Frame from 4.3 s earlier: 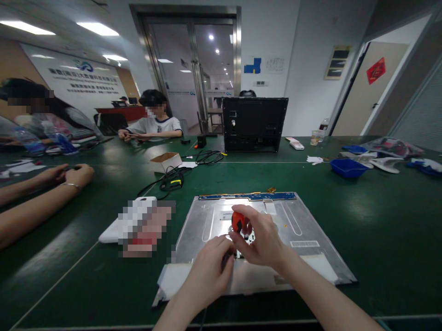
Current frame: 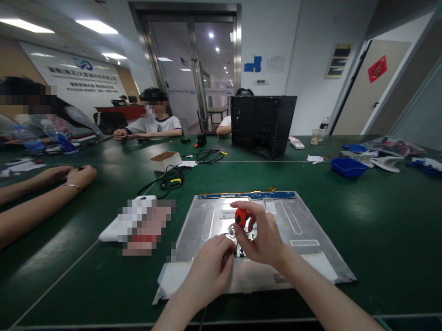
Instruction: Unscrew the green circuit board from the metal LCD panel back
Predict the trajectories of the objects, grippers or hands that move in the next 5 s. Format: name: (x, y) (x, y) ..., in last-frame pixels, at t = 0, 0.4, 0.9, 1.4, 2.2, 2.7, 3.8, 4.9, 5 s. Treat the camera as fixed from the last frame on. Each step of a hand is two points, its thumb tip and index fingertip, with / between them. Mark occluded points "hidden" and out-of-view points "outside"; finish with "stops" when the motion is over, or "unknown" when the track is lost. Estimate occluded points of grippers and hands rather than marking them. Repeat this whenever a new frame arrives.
right hand: (238, 228)/(234, 206) (231, 230)/(239, 211) (237, 228)/(230, 207) (235, 227)/(232, 210) (234, 227)/(230, 211) (232, 228)/(235, 209) (233, 224)/(239, 211) stops

